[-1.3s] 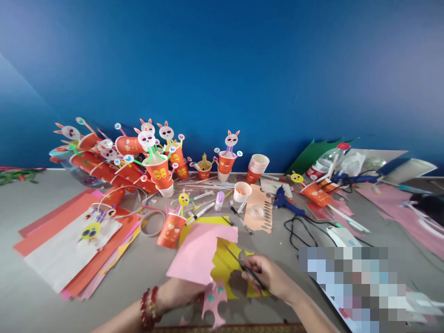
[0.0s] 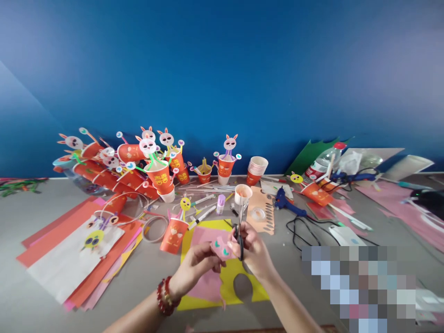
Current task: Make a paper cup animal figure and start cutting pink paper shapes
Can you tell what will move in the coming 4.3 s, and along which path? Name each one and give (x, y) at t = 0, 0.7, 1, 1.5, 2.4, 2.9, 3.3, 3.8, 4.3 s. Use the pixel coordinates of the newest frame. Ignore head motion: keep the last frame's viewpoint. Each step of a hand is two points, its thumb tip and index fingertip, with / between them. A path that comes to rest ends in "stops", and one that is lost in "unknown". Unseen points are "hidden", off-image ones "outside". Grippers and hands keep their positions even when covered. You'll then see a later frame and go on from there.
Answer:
black-handled scissors: (240, 235) (241, 238) (237, 237) (230, 264) (225, 268) (225, 267) (227, 267) stops
small pink paper piece with teal hearts: (223, 248) (213, 243) (217, 249) (210, 243) (211, 244) stops
left hand: (219, 255)/(220, 262) (217, 246)/(215, 247) (215, 248)/(215, 252) (209, 237)/(209, 247) stops
right hand: (227, 243)/(235, 236) (226, 243)/(231, 238) (223, 247)/(231, 242) (225, 268)/(228, 272) (223, 280)/(230, 285) (223, 278)/(230, 284) (223, 278)/(231, 285) stops

